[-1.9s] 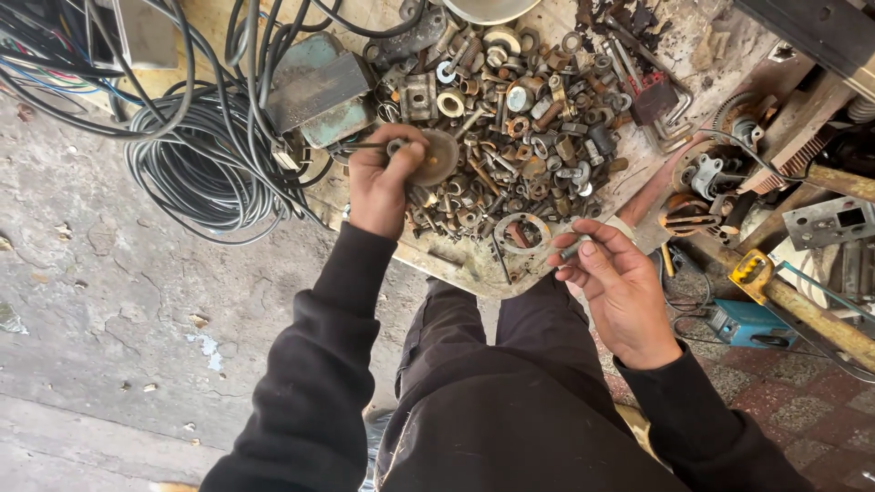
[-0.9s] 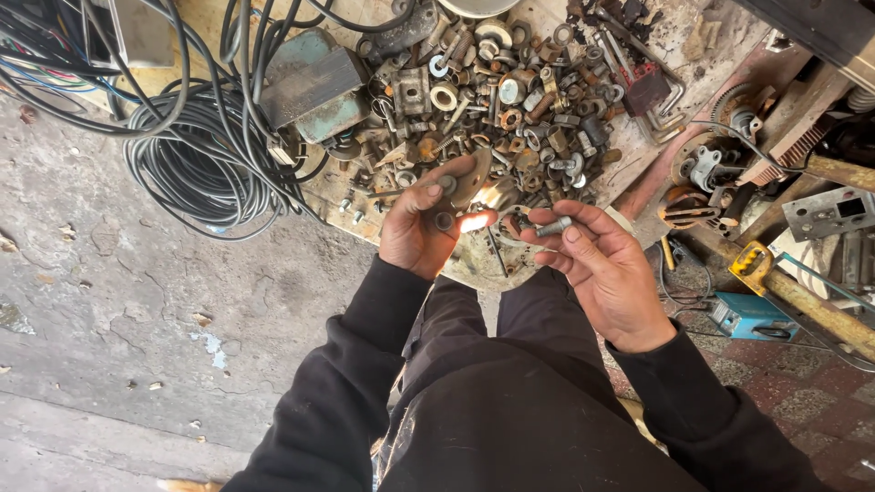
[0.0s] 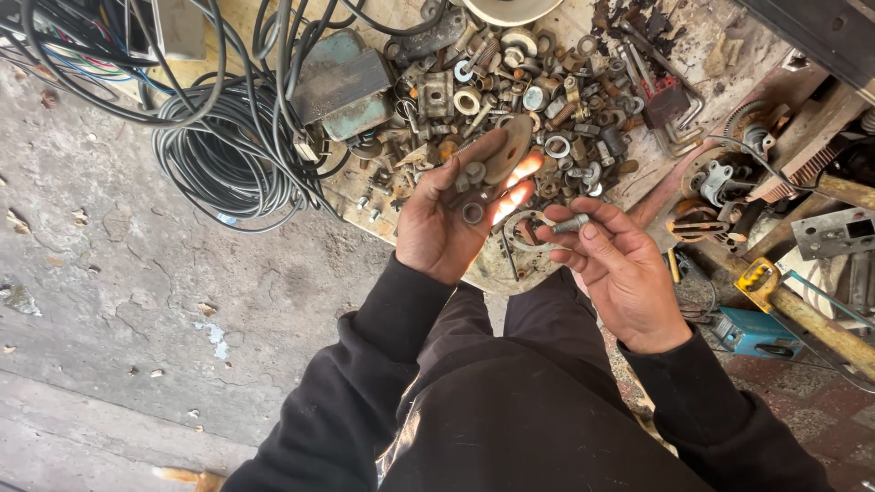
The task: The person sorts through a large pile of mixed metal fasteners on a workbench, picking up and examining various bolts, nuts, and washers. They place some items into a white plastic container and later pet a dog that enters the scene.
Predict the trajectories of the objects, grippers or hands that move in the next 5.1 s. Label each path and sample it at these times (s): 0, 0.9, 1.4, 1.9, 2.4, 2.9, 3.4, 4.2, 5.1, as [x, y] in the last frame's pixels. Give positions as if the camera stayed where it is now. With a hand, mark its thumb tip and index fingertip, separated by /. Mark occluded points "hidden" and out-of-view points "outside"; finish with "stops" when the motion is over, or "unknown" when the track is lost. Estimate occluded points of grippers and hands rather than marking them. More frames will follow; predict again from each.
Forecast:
short silver bolt: [570, 224] [604, 236] [624, 240] [576, 262] [564, 252] [576, 253] [593, 259] [594, 262] [575, 265]
handful of washers and bolts: hidden hidden hidden hidden hidden [480, 178] [447, 195] [453, 208] [457, 223]
left hand: [451, 161]/[503, 133] outside outside [492, 243]/[497, 195] [482, 218]/[514, 196] [488, 195]/[504, 165] [437, 181]/[473, 159] [431, 192]/[477, 141] [427, 200]/[487, 147]
right hand: [591, 227]/[572, 206] [625, 245]/[613, 217] [644, 248]/[632, 223] [553, 254]/[565, 242] [533, 243]/[546, 234] [548, 242]/[558, 234] [566, 245]/[567, 240] [564, 250]/[567, 244] [539, 255]/[541, 244]

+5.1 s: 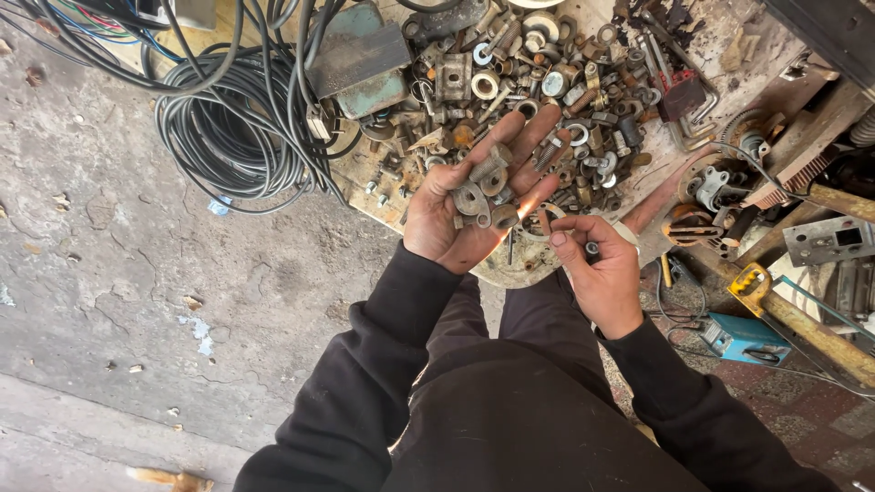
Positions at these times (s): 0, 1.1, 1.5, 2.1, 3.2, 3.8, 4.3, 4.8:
short silver bolt: [591, 249] [639, 209] hidden hidden [563, 273] [565, 375] hidden hidden
handful of washers and bolts: [484, 189] [496, 206] [501, 216] [464, 176] hidden hidden hidden hidden
dark threaded bolt: [489, 164] [519, 173] [535, 184] [601, 169] [520, 248] [521, 378] [523, 440] hidden
left hand: [457, 160]/[520, 111] [481, 159]/[552, 137] [495, 170]/[553, 171] [442, 127]/[500, 127] [524, 260]/[531, 236] [539, 386]/[533, 372] [532, 449]/[536, 429] [411, 248]/[415, 249]
right hand: [554, 237]/[555, 227] [575, 200]/[589, 172] [552, 199]/[549, 163] [619, 177]/[606, 153] [584, 252]/[558, 229] [588, 369]/[578, 342] [578, 379]/[571, 361] [491, 442]/[482, 424]

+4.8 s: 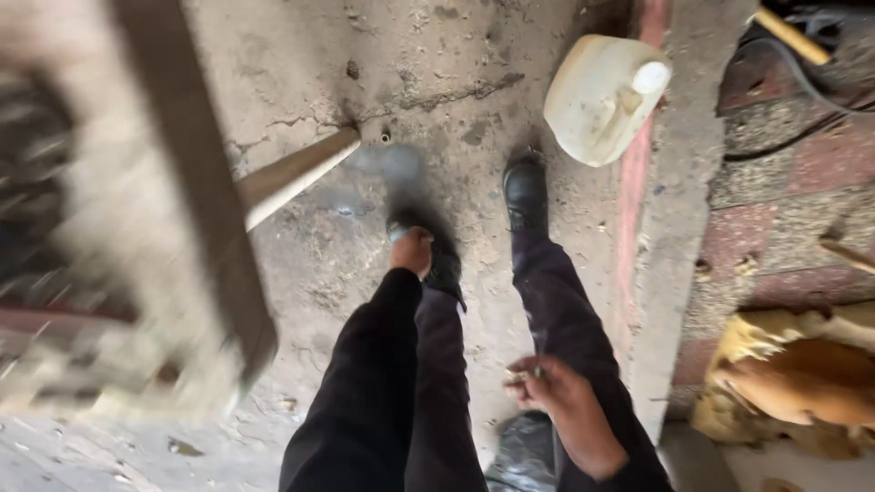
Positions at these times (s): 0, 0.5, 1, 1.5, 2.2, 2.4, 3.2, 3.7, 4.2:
short silver bolt: hidden hidden hidden hidden [573, 295] [547, 248] [560, 180] [583, 174] [570, 171]
dark threaded bolt: hidden hidden hidden hidden hidden [474, 233] [525, 177] [547, 168] [534, 169]
small metal nut: [386, 137] [427, 255] [465, 365] hidden hidden hidden hidden hidden hidden
left hand: [428, 237]/[432, 239] [340, 176]/[323, 170] [477, 362]/[463, 355] [357, 280]/[363, 289] [487, 272]/[480, 236] [493, 268]/[488, 218] [497, 188]/[525, 166] [516, 175]/[548, 155] [503, 175]/[535, 156]
right hand: [538, 379]/[525, 365] [520, 428]/[516, 406] [521, 365]/[518, 352] [604, 421]/[603, 405] [569, 312]/[574, 291] [551, 261]/[561, 232] [562, 195]/[591, 159] [584, 186]/[625, 157] [573, 184]/[606, 155]

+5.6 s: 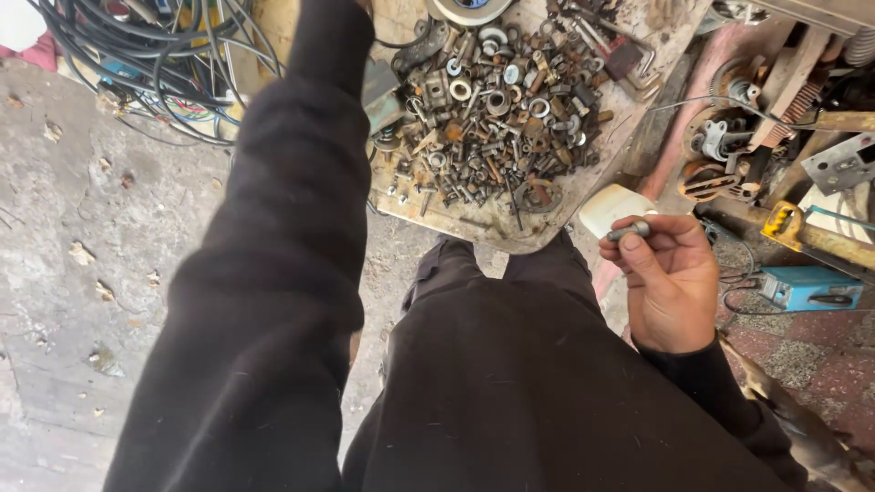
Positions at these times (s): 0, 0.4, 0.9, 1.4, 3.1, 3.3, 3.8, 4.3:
short silver bolt: [629, 232] [619, 232] [598, 232] [596, 238] [597, 230] [599, 232] [589, 231] [589, 233]
thick rusty washer: hidden hidden [439, 143] [421, 150] hidden hidden hidden hidden
teal metal box with grey plate: [381, 96] [381, 96] [381, 96] [381, 96] [381, 96] [381, 96] [374, 73] [363, 68]
left hand: [371, 4]/[374, 15] [438, 165]/[418, 128] [447, 158]/[438, 138] [423, 166]/[408, 144] outside [376, 10]/[375, 9] [391, 122]/[392, 56] [385, 128]/[393, 109]
right hand: [631, 242]/[645, 224] [625, 238]/[638, 223] [602, 242]/[610, 224] [602, 244]/[612, 227] [602, 239]/[611, 220] [603, 239]/[613, 222] [595, 238]/[603, 220] [595, 241]/[602, 225]

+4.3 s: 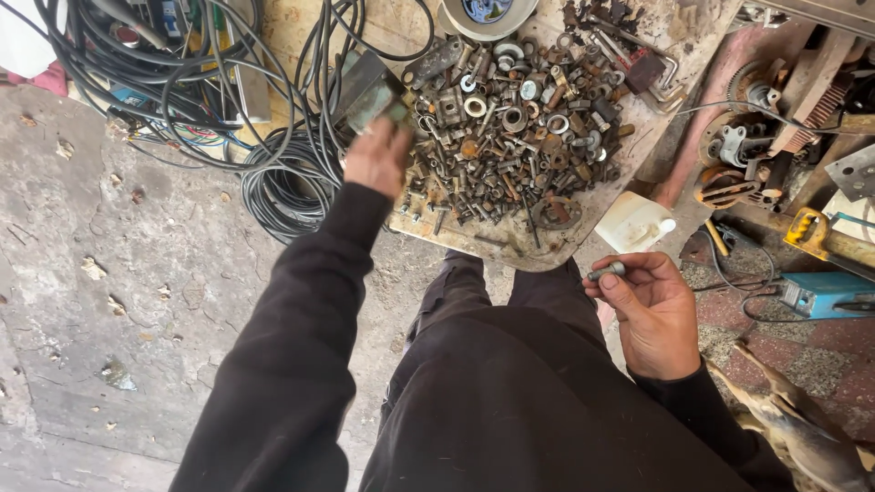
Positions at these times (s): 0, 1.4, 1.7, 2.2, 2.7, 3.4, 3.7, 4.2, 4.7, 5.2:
short silver bolt: [607, 271] [575, 279] [575, 281] [585, 277] [614, 288] [618, 279] [608, 280] [596, 279] [597, 283] [600, 286]
small bunch of dark bolts: hidden hidden hidden hidden hidden hidden [459, 181] [449, 184] [438, 188] [465, 206]
left hand: [393, 145]/[401, 126] [520, 285]/[497, 250] [520, 285]/[495, 250] [509, 262]/[486, 234] unknown
right hand: [613, 280]/[621, 262] [577, 291]/[597, 273] [577, 293]/[594, 276] [583, 290]/[601, 273] [613, 298]/[628, 280] [621, 289]/[632, 270] [612, 290]/[620, 269] [598, 288]/[606, 267] [603, 292]/[609, 272] [601, 294]/[609, 274]

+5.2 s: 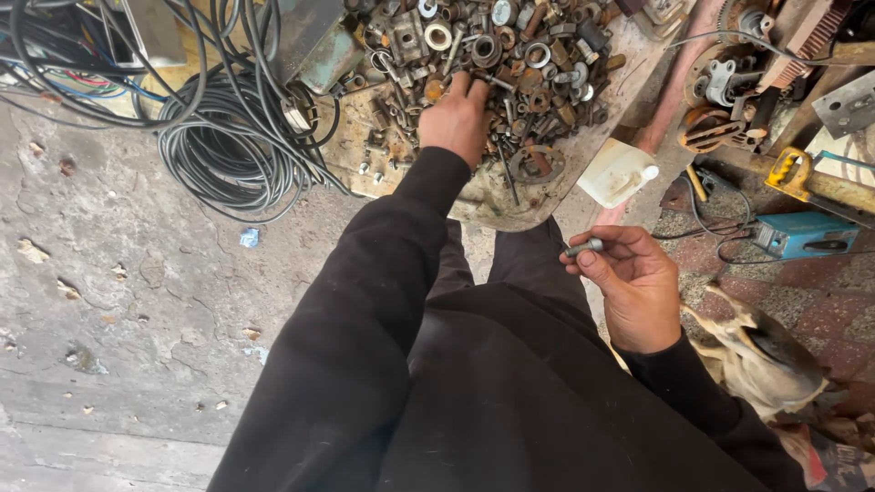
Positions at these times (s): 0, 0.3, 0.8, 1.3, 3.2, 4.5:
short silver bolt: [585, 247] [583, 247] [584, 238] [600, 248] [641, 223] [601, 226]
small bunch of dark bolts: [430, 170] [452, 184] [500, 216] [543, 247] hidden hidden
left hand: [487, 111]/[479, 94] [483, 115]/[474, 90] [525, 222]/[517, 197] [550, 260]/[540, 236] outside [472, 124]/[488, 110]
right hand: [587, 256]/[594, 233] [585, 257]/[592, 235] [584, 249]/[592, 228] [598, 256]/[612, 237] [642, 232]/[655, 209] [604, 233]/[603, 212]

